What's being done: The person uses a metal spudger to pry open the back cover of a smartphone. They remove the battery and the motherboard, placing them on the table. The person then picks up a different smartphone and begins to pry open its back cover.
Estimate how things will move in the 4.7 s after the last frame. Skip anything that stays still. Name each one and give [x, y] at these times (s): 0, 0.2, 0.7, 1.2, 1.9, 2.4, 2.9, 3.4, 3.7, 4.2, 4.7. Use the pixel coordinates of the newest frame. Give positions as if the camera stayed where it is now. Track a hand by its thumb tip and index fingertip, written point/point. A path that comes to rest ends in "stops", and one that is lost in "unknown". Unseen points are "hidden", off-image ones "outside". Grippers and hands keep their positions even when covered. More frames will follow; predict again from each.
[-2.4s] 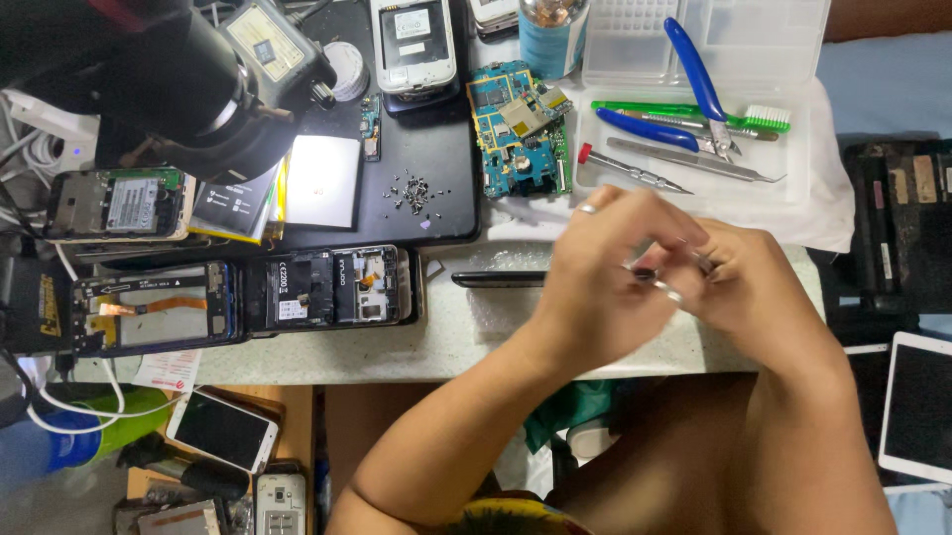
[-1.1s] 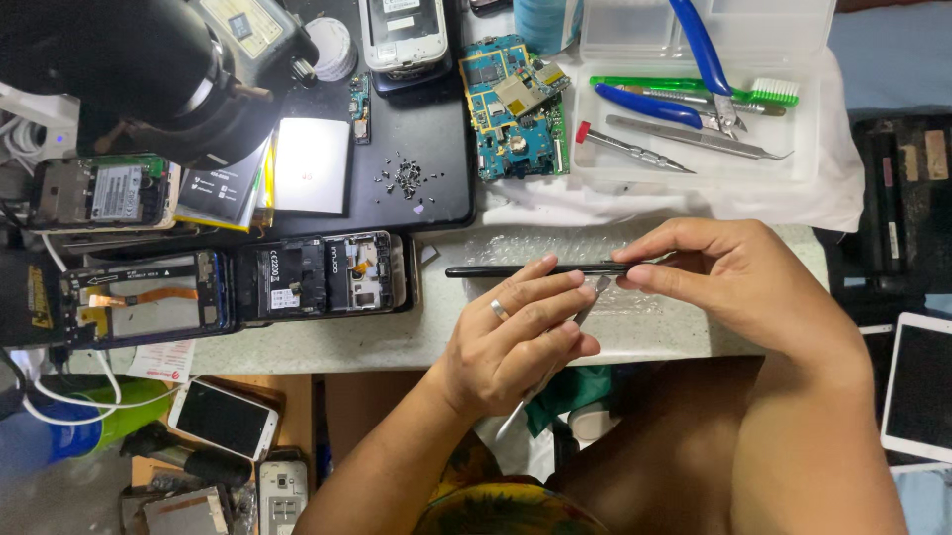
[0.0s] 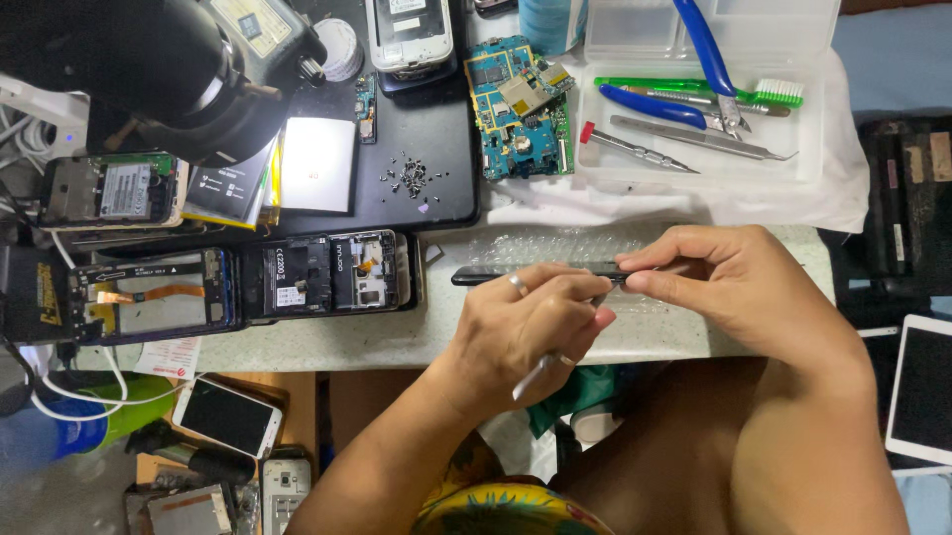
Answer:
metal spudger: [544, 364] [544, 398] [552, 375] [561, 352] [542, 388] [529, 413] [505, 278] [491, 319] [491, 374] [489, 415] [475, 260]
left hand: [609, 323]/[588, 318] [614, 328]/[582, 326] [623, 320]/[573, 352] [617, 303]/[590, 311] [575, 340]/[546, 342] [561, 325]/[526, 343] [545, 274]/[531, 280] [550, 281]/[532, 288] [551, 302]/[535, 303] [528, 313]/[506, 323] [519, 258]/[493, 261]
right hand: [643, 280]/[624, 267] [645, 276]/[627, 266] [648, 273]/[628, 259] [646, 285]/[624, 269] [643, 277]/[627, 266] [642, 281]/[624, 270] [635, 284]/[630, 257] [554, 309]/[559, 275] [562, 303]/[568, 269] [562, 301]/[571, 267] [563, 299]/[572, 262]

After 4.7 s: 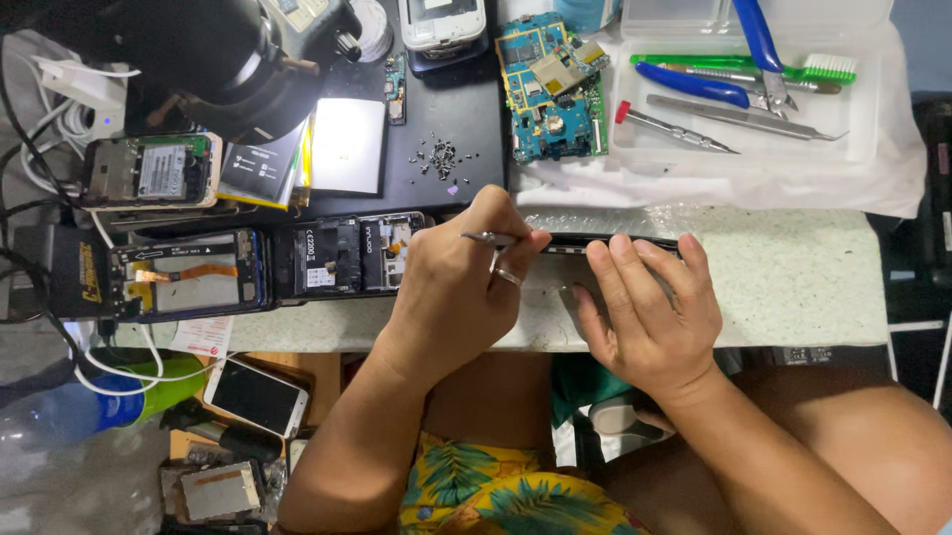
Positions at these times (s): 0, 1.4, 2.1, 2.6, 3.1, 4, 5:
metal spudger: [494, 239] [449, 263] [483, 232] [420, 258] [457, 315] [541, 313] [477, 211]
left hand: [539, 238]/[513, 240] [513, 231]/[496, 231] [517, 218]/[498, 228] [473, 232]/[456, 229] [507, 253]/[486, 253] [545, 237]/[522, 241] [492, 212]/[505, 195]
right hand: [585, 283]/[594, 245] [585, 274]/[605, 229] [594, 265]/[606, 225] [593, 254]/[606, 212] [587, 249]/[607, 212] [618, 252]/[606, 213] [628, 260]/[603, 237]

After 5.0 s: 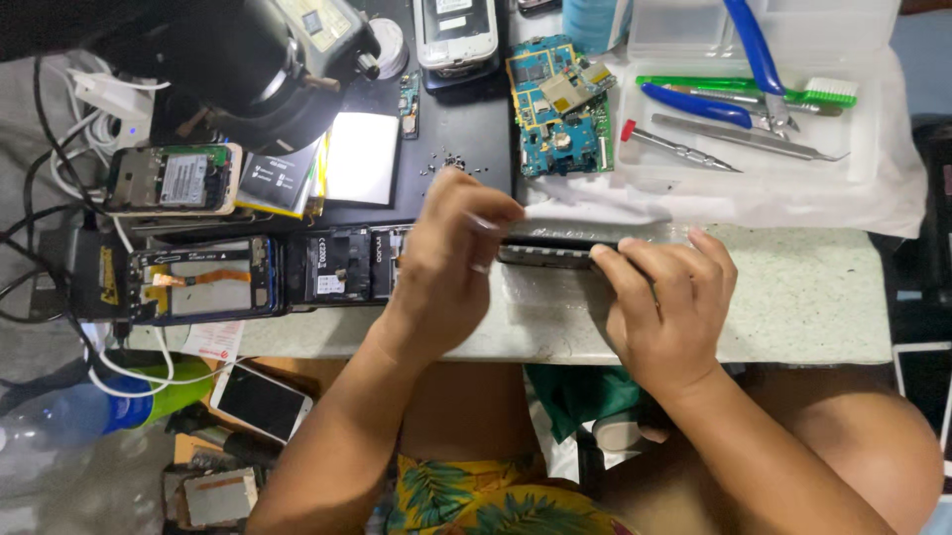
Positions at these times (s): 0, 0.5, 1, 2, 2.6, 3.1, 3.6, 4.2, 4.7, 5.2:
black smartphone: [583, 251] [597, 261] [600, 263] [637, 236] [692, 207] [661, 212] [641, 242] [609, 262] [607, 244] [603, 250]
metal spudger: [482, 224] [556, 253] [552, 268] [553, 320] [503, 338] [496, 378] [507, 456] [450, 432] [473, 421] [448, 396]
left hand: [497, 226]/[509, 210] [541, 259]/[530, 248] [540, 254]/[521, 256] [550, 269]/[540, 262] [552, 311]/[555, 258] [580, 311]/[574, 299] [570, 331]/[584, 329] [541, 315]/[551, 306] [547, 297]/[549, 290] [525, 290]/[539, 285]
right hand: [628, 273]/[603, 250] [616, 284]/[597, 271] [606, 284]/[599, 275] [627, 284]/[678, 195] [622, 247]/[740, 162] [589, 248]/[706, 166] [586, 273]/[692, 197] [594, 289]/[671, 202] [583, 289]/[644, 183] [593, 291]/[627, 187]

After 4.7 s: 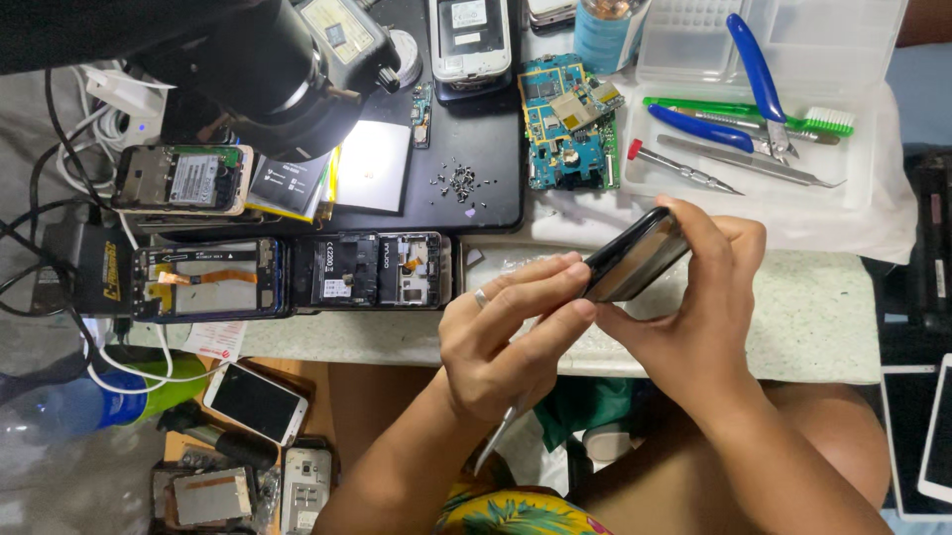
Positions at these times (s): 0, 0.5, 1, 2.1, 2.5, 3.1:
black smartphone: [631, 260] [628, 266] [622, 265] [683, 220] [677, 218] [703, 208]
metal spudger: [503, 428] [478, 403] [457, 312] [551, 309] [582, 323] [549, 294]
black phone back cover: hidden hidden [597, 254] [672, 211] [669, 209] [619, 174]
left hand: [575, 309]/[580, 302] [553, 301]/[572, 297] [527, 288]/[533, 262] [594, 289]/[585, 246] [608, 286]/[595, 255] [563, 247]/[559, 240]
right hand: [596, 301]/[668, 204] [607, 303]/[652, 206] [605, 298]/[662, 203] [674, 248]/[684, 165] [659, 249]/[674, 165] [703, 229]/[701, 198]

